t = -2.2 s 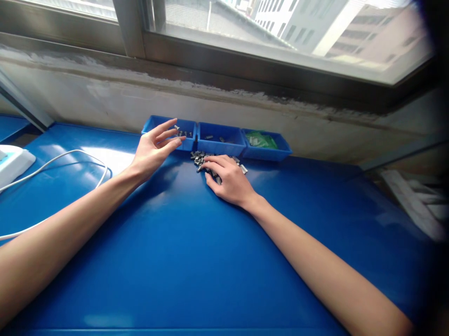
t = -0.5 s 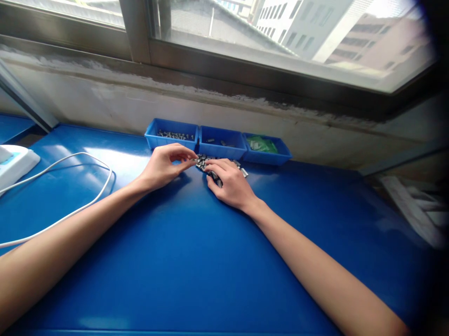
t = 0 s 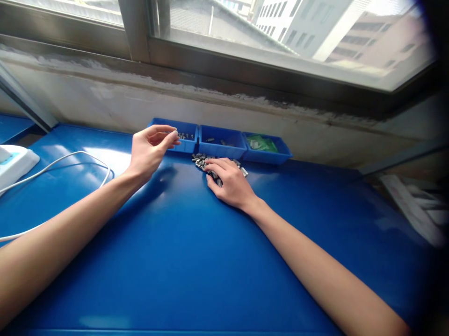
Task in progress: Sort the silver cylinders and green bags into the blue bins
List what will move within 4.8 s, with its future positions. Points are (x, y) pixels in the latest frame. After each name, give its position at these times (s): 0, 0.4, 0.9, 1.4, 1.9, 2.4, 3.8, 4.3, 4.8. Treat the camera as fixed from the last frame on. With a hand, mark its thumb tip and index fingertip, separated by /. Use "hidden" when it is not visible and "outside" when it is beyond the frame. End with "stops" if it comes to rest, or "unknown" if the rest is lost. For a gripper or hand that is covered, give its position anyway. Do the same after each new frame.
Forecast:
small silver cylinder: hidden hidden hidden (193, 165) (195, 155) (191, 149) hidden hidden hidden
left hand: (182, 132)/(179, 131) (183, 135)/(181, 125) (197, 174)/(203, 170) (194, 167)/(197, 167) (200, 157)/(196, 154) (195, 153)/(191, 144) (195, 166)/(202, 161) (193, 167)/(197, 168) (195, 162)/(196, 162)

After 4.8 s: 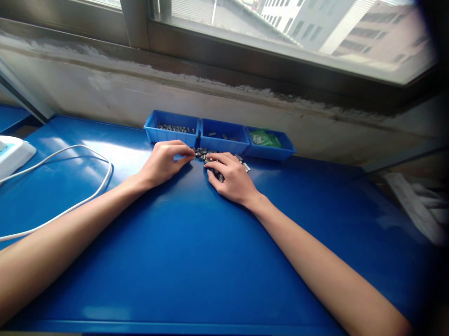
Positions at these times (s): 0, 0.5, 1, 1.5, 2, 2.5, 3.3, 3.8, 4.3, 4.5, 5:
small silver cylinder: (194, 155) (194, 146) (162, 115) hidden hidden hidden hidden hidden hidden hidden hidden
small silver cylinder: hidden hidden hidden hidden hidden (195, 156) (197, 148) (164, 116) hidden hidden hidden
small silver cylinder: hidden hidden hidden hidden hidden hidden (197, 162) (197, 162) (197, 163) (195, 161) (195, 147)
left hand: (197, 156)/(198, 157) (202, 147)/(194, 147) (167, 115)/(165, 114) (193, 161)/(195, 162) (196, 166)/(203, 161) (195, 158)/(198, 156) (198, 148)/(195, 148) (169, 118)/(167, 119) (197, 166)/(202, 162) (195, 162)/(199, 162) (198, 149)/(197, 147)

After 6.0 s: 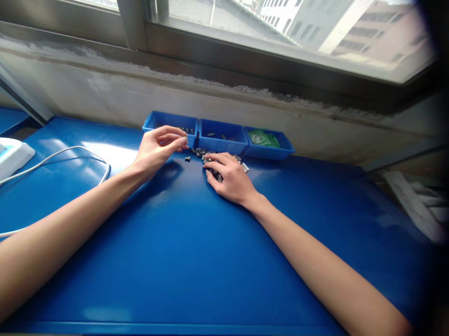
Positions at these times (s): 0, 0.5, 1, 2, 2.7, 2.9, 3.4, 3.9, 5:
small silver cylinder: (187, 159) (187, 159) (191, 158) (188, 145) hidden hidden hidden hidden hidden
left hand: (190, 138)/(185, 135) (189, 145)/(189, 140) (191, 159)/(196, 157) (193, 146)/(185, 143) (188, 142)/(189, 140) (193, 155)/(198, 149) (194, 160)/(199, 152) (193, 160)/(200, 148) (195, 163)/(201, 156)
right hand: (208, 171)/(202, 169) (208, 171)/(201, 169) (208, 171)/(201, 169) (208, 171)/(201, 169) (208, 171)/(202, 169) (212, 166)/(208, 163) (213, 162)/(207, 159) (212, 162)/(202, 154) (203, 166)/(197, 156)

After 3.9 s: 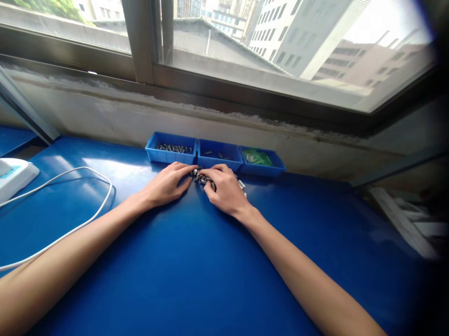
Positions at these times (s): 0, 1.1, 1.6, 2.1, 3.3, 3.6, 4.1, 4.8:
small silver cylinder: hidden hidden hidden (190, 179) (200, 169) (189, 151) (189, 153) hidden
left hand: (192, 179)/(198, 166) (194, 181)/(199, 174) (194, 181)/(194, 177) (191, 181)/(192, 179) (205, 175)/(203, 167) (190, 153)/(190, 152) (187, 159)/(191, 157) (188, 180)/(193, 181)
right hand: (210, 181)/(200, 172) (201, 185)/(196, 174) (204, 185)/(202, 179) (207, 183)/(205, 186) stops

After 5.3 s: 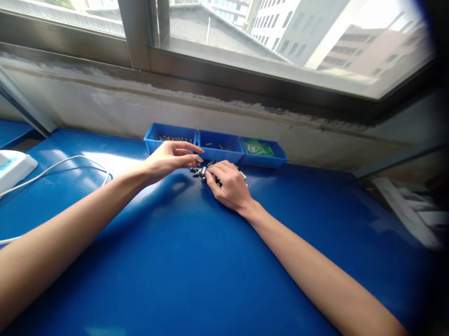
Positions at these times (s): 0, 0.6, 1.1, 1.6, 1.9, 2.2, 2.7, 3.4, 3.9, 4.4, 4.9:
small silver cylinder: (199, 157) (192, 145) (180, 136) hidden hidden hidden hidden hidden hidden hidden hidden
small silver cylinder: hidden hidden hidden hidden hidden (193, 168) (193, 159) (194, 144) (172, 125) hidden hidden
left hand: (202, 157)/(203, 153) (196, 145)/(192, 145) (184, 137)/(185, 134) (189, 160)/(200, 155) (197, 166)/(201, 160) (193, 169)/(200, 169) (195, 162)/(199, 155) (198, 144)/(192, 145) (174, 124)/(173, 124) (190, 167)/(198, 164) (189, 168)/(195, 165)

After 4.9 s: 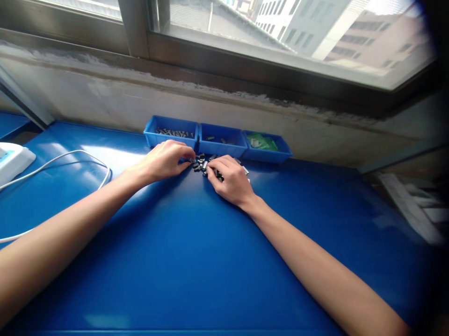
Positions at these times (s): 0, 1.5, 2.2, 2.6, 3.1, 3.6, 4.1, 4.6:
small silver cylinder: (192, 161) (196, 139) (162, 110) hidden hidden hidden hidden hidden
small silver cylinder: hidden hidden hidden hidden hidden (197, 166) (192, 162) (195, 136)
left hand: (190, 163)/(196, 159) (201, 138)/(192, 147) (163, 110)/(166, 113) (195, 165)/(198, 162) (192, 163)/(195, 163) (196, 168)/(199, 167) (190, 164)/(199, 162) (196, 136)/(195, 135)

